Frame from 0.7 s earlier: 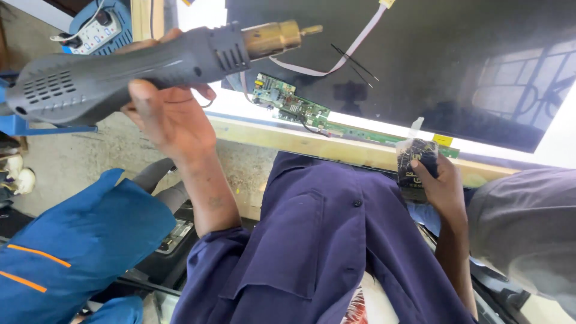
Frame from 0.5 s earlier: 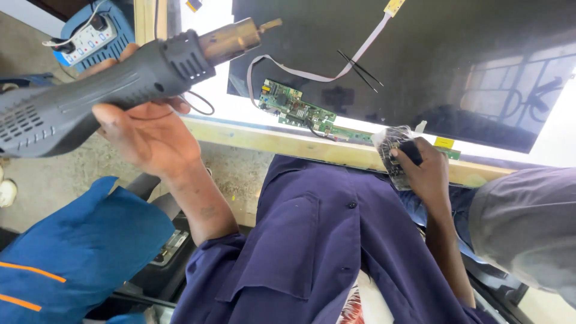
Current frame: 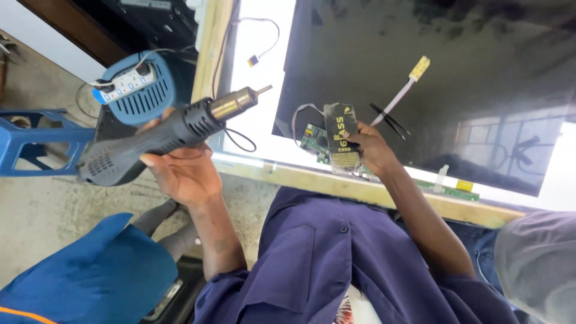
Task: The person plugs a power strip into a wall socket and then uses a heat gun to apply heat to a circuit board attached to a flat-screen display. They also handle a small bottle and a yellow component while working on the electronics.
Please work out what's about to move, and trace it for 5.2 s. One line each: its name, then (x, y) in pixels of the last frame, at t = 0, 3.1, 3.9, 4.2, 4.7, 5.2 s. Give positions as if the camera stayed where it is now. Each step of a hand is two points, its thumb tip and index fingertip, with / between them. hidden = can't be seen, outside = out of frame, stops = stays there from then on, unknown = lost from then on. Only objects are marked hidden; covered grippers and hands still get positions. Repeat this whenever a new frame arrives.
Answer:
dark grey heat gun: (162, 138) (187, 84) (398, 137) (453, 153) (492, 165) (490, 167)
left hand: (139, 159)/(148, 123) (179, 121)/(178, 100) (399, 154)/(390, 122) (464, 169)/(445, 139) (506, 176)/(501, 157) (500, 179)/(500, 161)
right hand: (343, 134)/(342, 130) outside (463, 199)/(480, 192) (465, 195)/(474, 188) (475, 188)/(471, 190) (473, 191)/(470, 192)

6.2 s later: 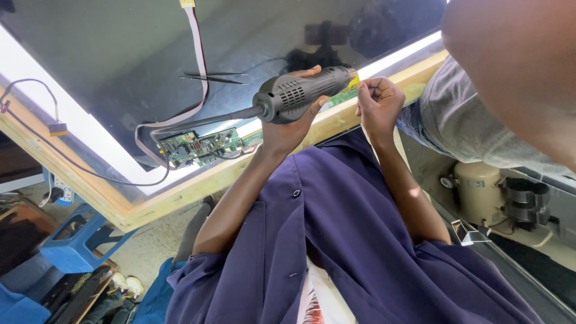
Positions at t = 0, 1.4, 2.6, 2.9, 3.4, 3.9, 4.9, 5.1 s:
dark grey heat gun: (305, 91) (298, 93) (292, 97) (291, 99) (289, 100) (286, 101) (285, 104) (285, 105)
left hand: (329, 97)/(314, 74) (322, 98)/(308, 77) (317, 101)/(302, 81) (316, 102)/(301, 81) (314, 103)/(299, 83) (311, 104)/(297, 84) (307, 107)/(293, 87) (308, 108)/(292, 88)

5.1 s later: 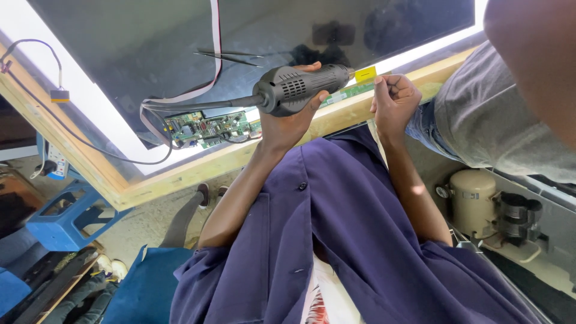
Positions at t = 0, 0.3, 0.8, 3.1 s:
dark grey heat gun: (303, 86) (303, 87) (269, 97) outside
left hand: (327, 91)/(312, 69) (326, 92)/(312, 71) (295, 98)/(279, 77) outside
right hand: (376, 76)/(372, 81) (376, 77)/(372, 80) (384, 77)/(382, 82) (404, 54)/(407, 60)

